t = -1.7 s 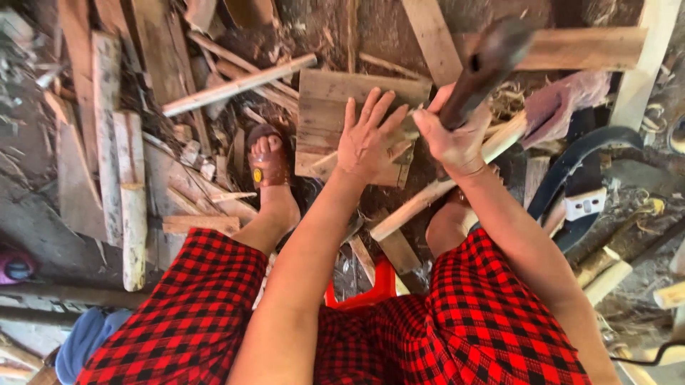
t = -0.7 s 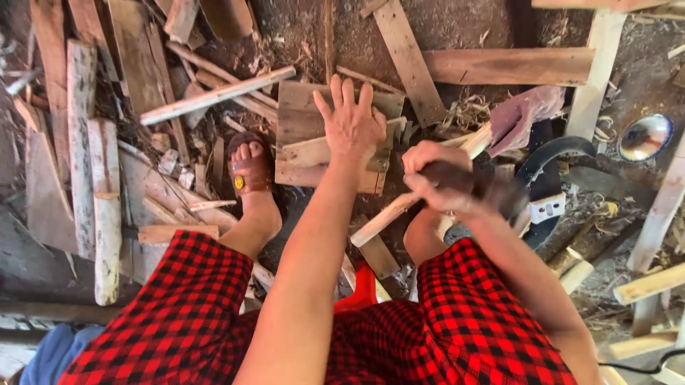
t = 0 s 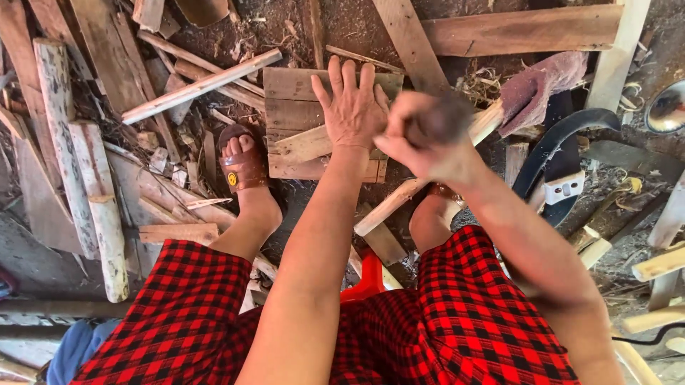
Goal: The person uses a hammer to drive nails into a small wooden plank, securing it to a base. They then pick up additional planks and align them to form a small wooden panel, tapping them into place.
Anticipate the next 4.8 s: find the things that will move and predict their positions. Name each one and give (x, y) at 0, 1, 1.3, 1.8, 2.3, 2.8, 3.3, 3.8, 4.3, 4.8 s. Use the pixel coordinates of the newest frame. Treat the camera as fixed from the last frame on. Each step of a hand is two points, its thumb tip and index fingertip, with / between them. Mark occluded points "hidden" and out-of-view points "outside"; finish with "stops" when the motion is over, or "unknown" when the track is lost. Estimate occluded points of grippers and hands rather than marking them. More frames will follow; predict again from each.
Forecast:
claw hammer with black handle: (420, 128) (533, 242) (529, 237) (591, 182) (530, 181) (587, 182) (578, 189) (543, 186) stops
short pale wooden plank: (332, 137) (337, 128) (337, 128) (337, 128) (337, 128) (337, 128) (340, 122) (337, 127) (368, 123) (340, 96)
left hand: (376, 89)/(367, 70) (418, 124)/(429, 104) (448, 140)/(452, 129) (458, 129)/(473, 135) (455, 130)/(468, 143) (504, 19)/outside (342, 119)/(341, 111) (294, 154)/(288, 149) (326, 146)/(320, 106) (376, 160)/(391, 138)
right hand: (379, 135)/(401, 141) (484, 243)/(521, 267) (485, 246)/(512, 265) (581, 170)/(610, 187) (579, 154)/(571, 159) (638, 170)/(639, 173) (592, 179)/(607, 179) (558, 177)/(573, 175) (556, 177)/(570, 177) (549, 177)/(568, 180)

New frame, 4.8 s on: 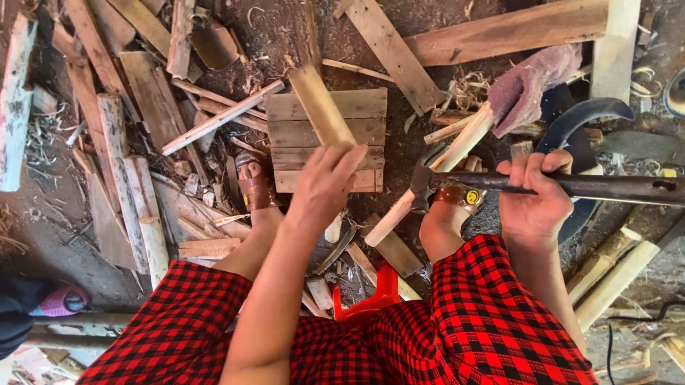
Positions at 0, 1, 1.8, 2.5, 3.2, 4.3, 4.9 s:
claw hammer with black handle: (527, 183) (472, 224) (436, 147) (416, 140) (417, 149) (494, 158) (484, 168)
short pale wooden plank: (323, 114) (343, 142) (361, 137) (364, 133) (362, 137) (353, 149) (339, 149)
left hand: (354, 168)/(362, 147) (341, 140)/(344, 134) (374, 146)/(350, 116) (374, 148)/(348, 116) (374, 151)/(349, 118) (350, 144)/(356, 130) (377, 121)/(360, 106)
right hand: (529, 172)/(547, 173) (446, 199)/(430, 194) (413, 160)/(421, 109) (398, 150)/(409, 106) (394, 154)/(404, 106) (467, 152)/(480, 128) (465, 169)/(462, 147)

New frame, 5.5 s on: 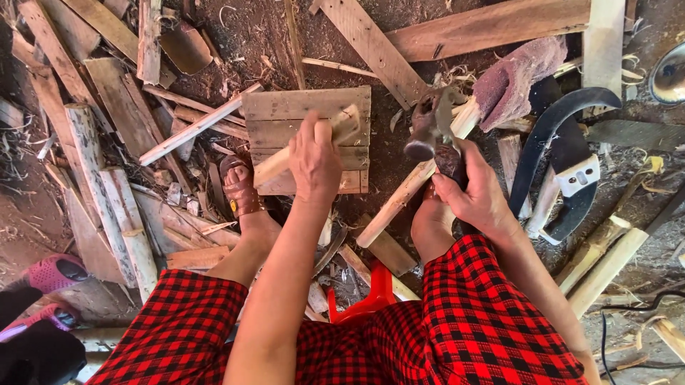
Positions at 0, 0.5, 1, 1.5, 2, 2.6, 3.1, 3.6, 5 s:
claw hammer with black handle: (454, 171) (428, 162) (405, 151) (423, 158) (432, 164) (422, 176) (434, 169) (430, 164) (398, 156)
short pale wooden plank: (307, 147) (314, 148) (312, 149) (317, 155) (327, 139) (325, 139) (327, 139) (324, 137) (312, 149)
left hand: (329, 132)/(327, 138) (346, 145)/(326, 118) (345, 148)/(325, 120) (349, 159)/(337, 128) (358, 116)/(349, 117) (360, 113)/(353, 114) (361, 116)/(353, 113) (358, 113)/(351, 109) (352, 127)/(328, 94)
right hand: (436, 173)/(439, 148) (410, 169)/(418, 133) (385, 149)/(390, 109) (400, 158)/(408, 116) (413, 166)/(421, 131) (410, 161)/(408, 149) (414, 167)/(419, 138) (413, 159)/(417, 159) (370, 139)/(358, 96)

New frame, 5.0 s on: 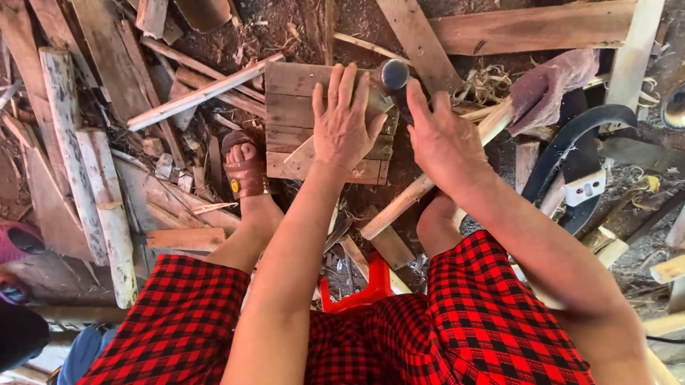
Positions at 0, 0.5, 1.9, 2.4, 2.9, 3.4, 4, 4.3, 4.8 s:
claw hammer with black handle: (441, 150) (472, 168) (450, 173) (500, 174) (439, 155) (446, 172) (433, 181) (425, 184) (431, 156)
short pale wooden plank: (338, 133) (343, 125) (330, 103) (329, 100) stops
left hand: (384, 113)/(365, 74) (387, 120)/(367, 70) (369, 84)/(360, 56) (366, 79)/(360, 60) (349, 88)/(339, 59) (349, 86)/(343, 61) (351, 81)/(340, 58) (350, 88)/(338, 64) (350, 76)/(339, 79)
right hand: (411, 129)/(410, 81) (435, 149)/(428, 109) (411, 159)/(405, 106) (480, 176)/(480, 137) (397, 158)/(393, 101) (396, 155)/(400, 98) (450, 197)/(423, 183) (409, 207)/(411, 188) (404, 162)/(408, 164)

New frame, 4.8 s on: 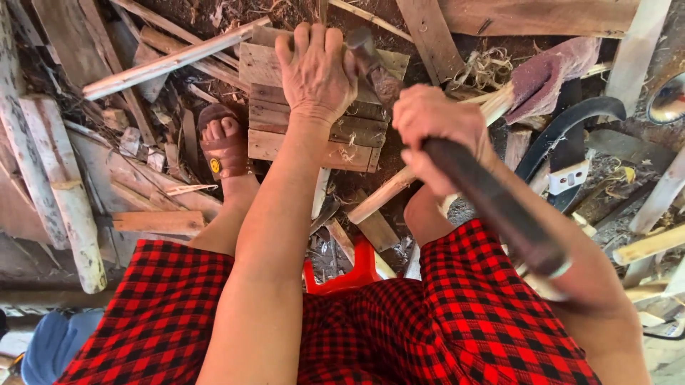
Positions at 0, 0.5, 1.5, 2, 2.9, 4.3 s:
claw hammer with black handle: (439, 150) (511, 45) (654, 196) (604, 187) (465, 188) (465, 206)
short pale wooden plank: (319, 73) (312, 76) (341, 74) (333, 72) (313, 79) (331, 91)
left hand: (347, 50)/(334, 52) (345, 69)/(350, 69) (487, 21)/(490, 19) (400, 92)/(400, 80) (251, 76)/(231, 63) (359, 102)/(358, 58)
right hand: (409, 154)/(414, 157) (472, 51)/(489, 56) (647, 204)/(668, 209) (592, 189)/(614, 193) (434, 182)/(447, 185) (440, 188)/(426, 155)

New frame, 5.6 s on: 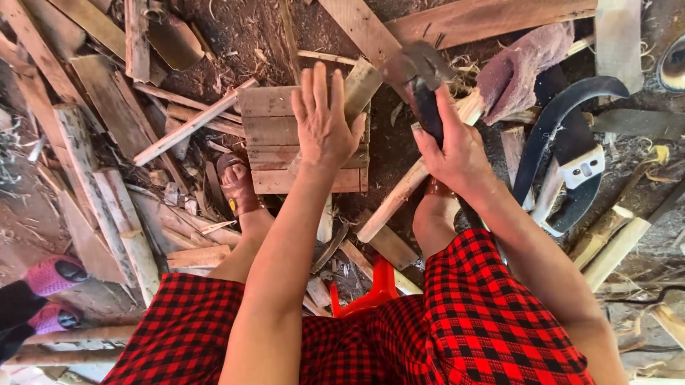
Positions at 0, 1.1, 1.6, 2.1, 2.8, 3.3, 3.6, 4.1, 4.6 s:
claw hammer with black handle: (439, 139) (426, 127) (443, 124) (471, 155) (439, 157) (439, 127) (460, 115) (434, 109) (438, 119)
short pale wooden plank: (336, 118) (335, 117) (334, 119) (320, 127) (317, 133) (312, 134) (308, 129) (302, 138) (293, 117)
left hand: (361, 115)/(335, 71) (369, 106)/(340, 77) (367, 110)/(340, 76) (332, 111)/(337, 106) (350, 99)/(348, 106) (350, 125)/(333, 122) (345, 124)/(326, 89) (341, 135)/(315, 93) (316, 115)/(319, 126)
right hand: (417, 132)/(437, 83) (408, 129)/(415, 112) (412, 119)/(422, 87) (451, 146)/(444, 119) (405, 138)/(413, 129) (368, 133)/(349, 90) (408, 113)/(394, 98) (359, 120)/(344, 99) (356, 123)/(345, 94)

